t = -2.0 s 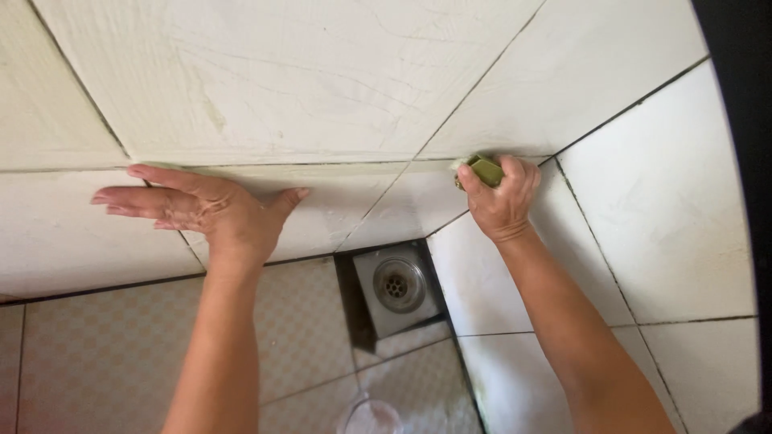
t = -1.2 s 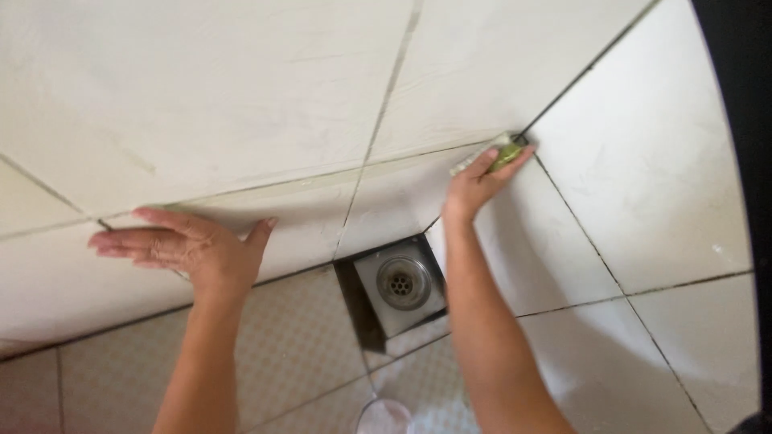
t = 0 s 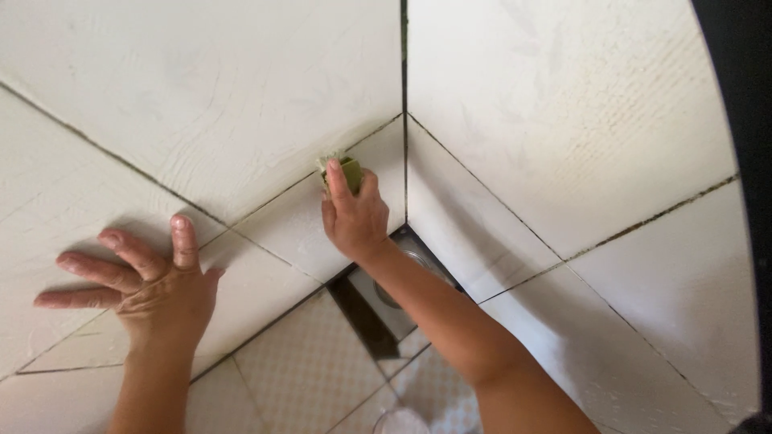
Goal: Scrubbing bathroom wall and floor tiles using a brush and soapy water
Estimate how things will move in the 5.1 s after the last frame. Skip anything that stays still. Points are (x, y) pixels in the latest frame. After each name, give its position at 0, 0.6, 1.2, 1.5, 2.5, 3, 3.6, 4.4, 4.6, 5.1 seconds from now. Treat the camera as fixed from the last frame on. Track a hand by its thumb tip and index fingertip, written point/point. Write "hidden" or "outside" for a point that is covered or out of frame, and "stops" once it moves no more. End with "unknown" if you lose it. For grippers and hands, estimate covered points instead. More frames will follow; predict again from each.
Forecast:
green scrub brush: (343, 175) (317, 196) (334, 179) (237, 249) (206, 261) (385, 128) (377, 147) (274, 208) (248, 205) outside
left hand: (214, 277)/(175, 231) (215, 278)/(183, 238) (171, 284)/(189, 246) (180, 322)/(130, 292) (192, 325)/(119, 298) (225, 310)/(169, 270) (234, 301)/(179, 266) (220, 302)/(171, 271) (201, 307)/(145, 277) (167, 324)/(135, 289)
right hand: (356, 168)/(386, 135) (327, 190)/(349, 155) (303, 197)/(310, 159) (251, 243)/(250, 213) (224, 253)/(208, 231) (359, 150)/(379, 118) (360, 171)/(386, 133) (266, 205)/(275, 174) (229, 239)/(212, 211) outside

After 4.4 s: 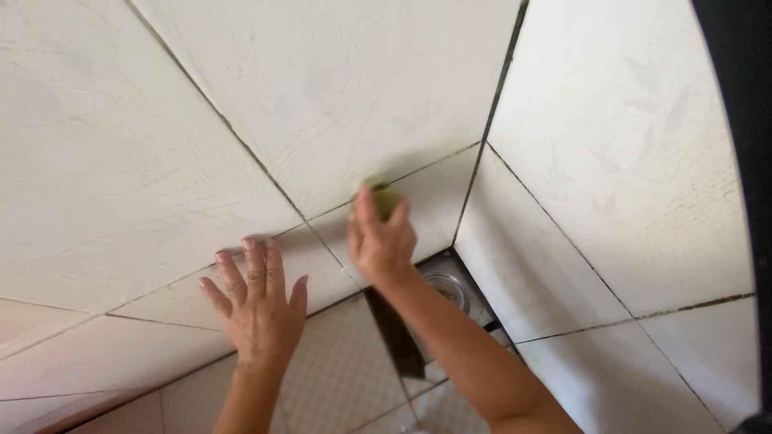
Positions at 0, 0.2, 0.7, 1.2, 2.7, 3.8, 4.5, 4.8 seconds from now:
green scrub brush: (381, 203) (367, 195) (200, 6) (282, 31) (273, 343) outside (126, 423) (122, 415)
left hand: (303, 280)/(271, 242) (288, 281)/(251, 243) (261, 290)/(247, 251) (233, 325)/(190, 287) (211, 364)/(143, 368) (73, 422)/outside (131, 405)/(104, 415) (127, 403)/(111, 406)
right hand: (370, 198)/(395, 172) (336, 223)/(342, 194) (182, 117)/(133, 43) (249, 115)/(227, 52) (283, 341)/(250, 355) (173, 386)/(100, 399) (185, 383)/(106, 391) (187, 382)/(109, 391)

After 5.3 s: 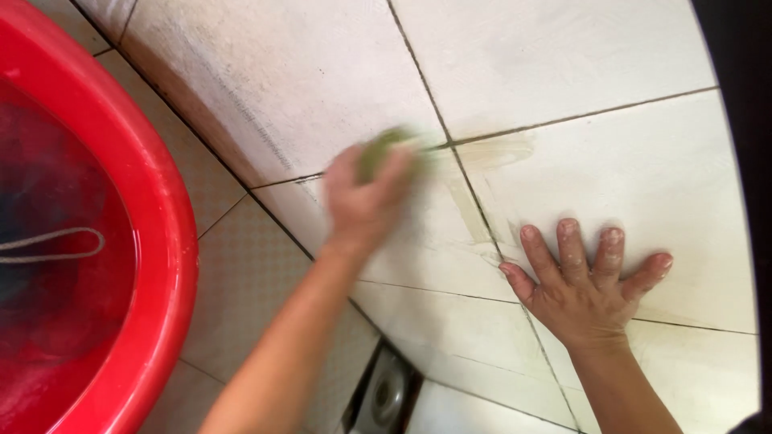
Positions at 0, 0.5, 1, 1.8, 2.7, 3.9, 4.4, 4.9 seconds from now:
green scrub brush: (388, 154) (436, 145) (396, 165) (335, 173) (498, 142) (290, 179) (387, 145) (349, 182)
left hand: (409, 169)/(416, 157) (425, 160)/(432, 141) (393, 183)/(393, 157) (358, 180)/(325, 155) (512, 162)/(524, 141) (313, 187)/(277, 173) (388, 164)/(351, 127) (365, 198)/(327, 175)
right hand: (509, 268)/(528, 225) (511, 269)/(530, 223) (510, 266)/(529, 222) (505, 262)/(526, 221) (499, 269)/(528, 228) (533, 254)/(550, 218) (535, 253)/(547, 223) (548, 254)/(549, 234)

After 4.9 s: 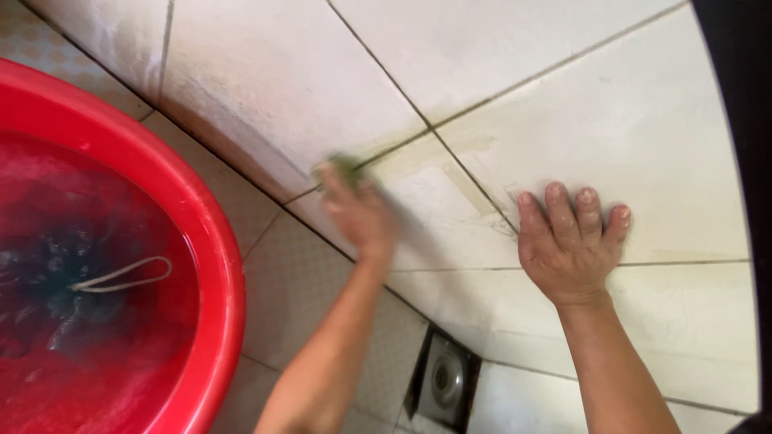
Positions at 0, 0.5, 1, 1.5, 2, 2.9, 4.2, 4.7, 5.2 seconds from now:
green scrub brush: (344, 171) (372, 132) (351, 39) (567, 82) (545, 238) (310, 171) (278, 159) (273, 150) (336, 135)
left hand: (360, 184)/(323, 168) (392, 161)/(364, 134) (412, 92)/(391, 45) (536, 78)/(570, 37) (540, 238)/(519, 216) (316, 173)/(277, 162) (299, 153)/(270, 141) (298, 146)/(260, 135) (344, 152)/(308, 128)
right hand: (530, 211)/(522, 189) (561, 218)/(574, 186) (576, 245)/(588, 224) (554, 250)/(569, 225) (553, 252)/(574, 231) (552, 260)/(583, 233) (546, 267)/(581, 238) (543, 265)/(576, 238) (538, 267)/(568, 241)

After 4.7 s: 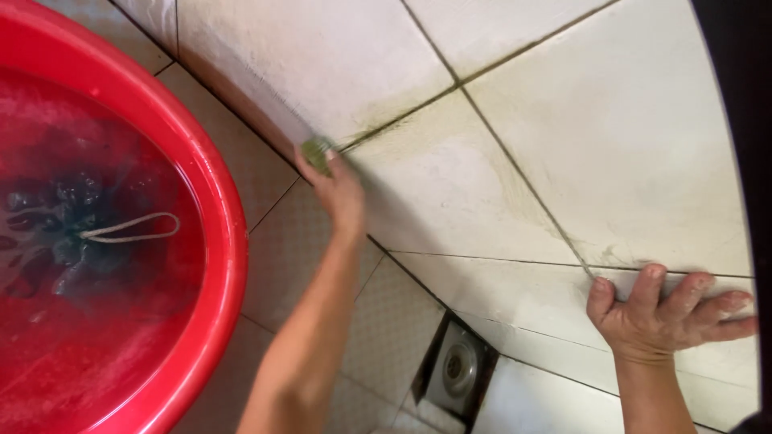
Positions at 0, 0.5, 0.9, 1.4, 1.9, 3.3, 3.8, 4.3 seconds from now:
green scrub brush: (318, 156) (385, 143) (329, 187) (552, 317) (494, 323) hidden (363, 218) (444, 295)
left hand: (344, 152)/(306, 140) (391, 161)/(356, 135) (349, 185)/(314, 168) (532, 307)/(528, 290) (473, 302)/(467, 309) (456, 168)/(453, 97) (457, 165)/(443, 106) (463, 171)/(455, 116)
right hand: (607, 290)/(653, 267) (601, 291)/(642, 269) (614, 289)/(660, 263) (573, 351)/(617, 303) (495, 340)/(531, 304) (368, 243)/(363, 233) (374, 242)/(358, 223) (451, 295)/(447, 290)

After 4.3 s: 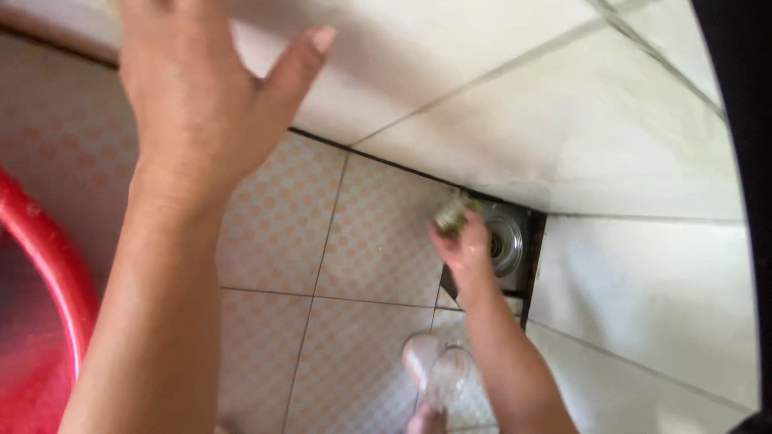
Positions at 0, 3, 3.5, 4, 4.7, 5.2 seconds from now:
green scrub brush: (452, 215) hidden (396, 201) (396, 200) (295, 176) (424, 220)
right hand: (460, 213)/(457, 207) (404, 183)/(402, 180) (391, 208)/(402, 192) (383, 217)/(375, 194) (308, 210)/(288, 181) (427, 237)/(417, 208)

